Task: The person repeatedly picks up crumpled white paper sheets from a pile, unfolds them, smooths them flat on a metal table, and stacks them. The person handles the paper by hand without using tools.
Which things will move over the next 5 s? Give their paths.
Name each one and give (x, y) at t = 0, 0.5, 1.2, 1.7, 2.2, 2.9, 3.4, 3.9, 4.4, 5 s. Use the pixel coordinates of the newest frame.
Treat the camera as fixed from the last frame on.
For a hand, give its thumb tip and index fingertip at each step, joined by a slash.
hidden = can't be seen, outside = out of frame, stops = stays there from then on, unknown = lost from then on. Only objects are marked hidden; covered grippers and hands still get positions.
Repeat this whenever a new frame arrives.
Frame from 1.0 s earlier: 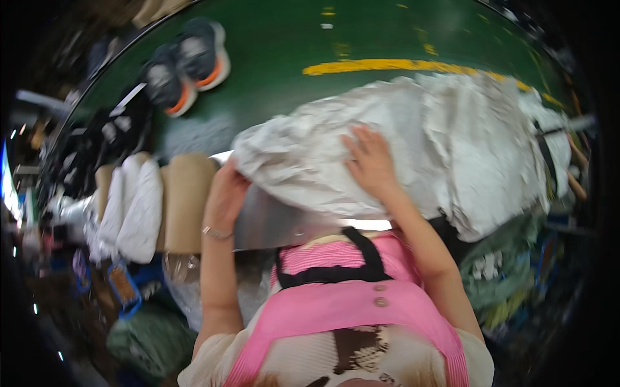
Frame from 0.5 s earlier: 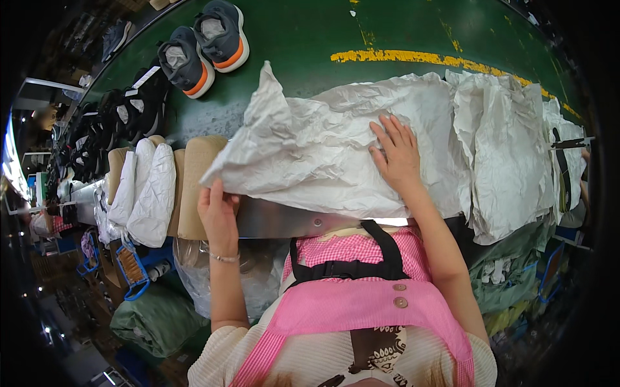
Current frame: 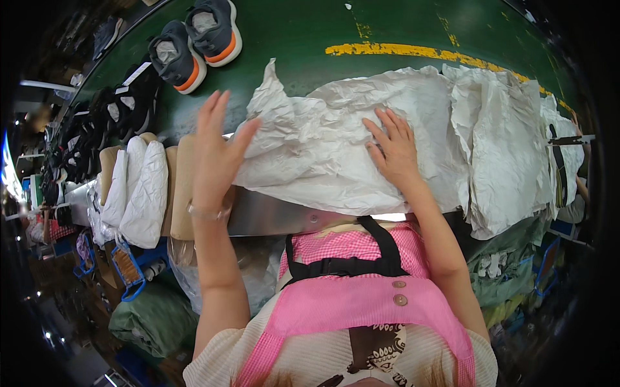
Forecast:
crumpled white paper sheet: (339, 145) (340, 157) (315, 152) (327, 153) (370, 137) (362, 132) (356, 155) (366, 160) (350, 147) (346, 141)
left hand: (248, 121)/(228, 96) (224, 148)/(226, 146) (159, 176)/(167, 166) (196, 174)/(201, 167) (354, 105)/(356, 87) (292, 120)/(291, 121) (260, 165)/(260, 174) (372, 196)/(380, 158) (345, 175)/(343, 140) (340, 163)/(337, 131)
right hand: (372, 145)/(366, 122) (367, 146)/(363, 122) (367, 144)/(366, 119) (326, 165)/(318, 139) (377, 165)/(359, 155) (399, 172)/(387, 169) (421, 184)/(420, 181) (426, 219)/(429, 206) (342, 154)/(342, 123) (342, 170)/(346, 138)

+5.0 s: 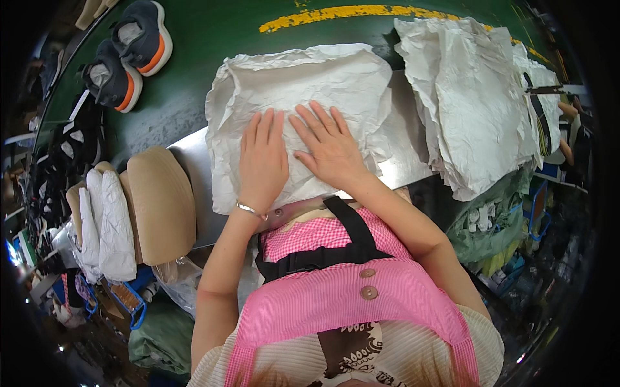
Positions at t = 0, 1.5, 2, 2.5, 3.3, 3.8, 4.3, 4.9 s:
crumpled white paper sheet: (295, 121) (296, 108) (294, 114) (287, 115) (283, 122) (465, 59) (478, 99) (475, 106)
left hand: (294, 146)/(283, 112) (289, 102)/(277, 76) (289, 103)/(276, 77) (217, 126)/(187, 116) (200, 154)/(191, 149) (231, 145)/(235, 138) (227, 145)/(230, 139) (203, 147)/(205, 138)
right hand: (298, 154)/(294, 118) (298, 156)/(294, 118) (319, 141)/(320, 102) (302, 142)/(298, 111) (346, 111)/(347, 104) (520, 119)/(518, 118) (519, 157)/(540, 154) (510, 152)/(522, 142)

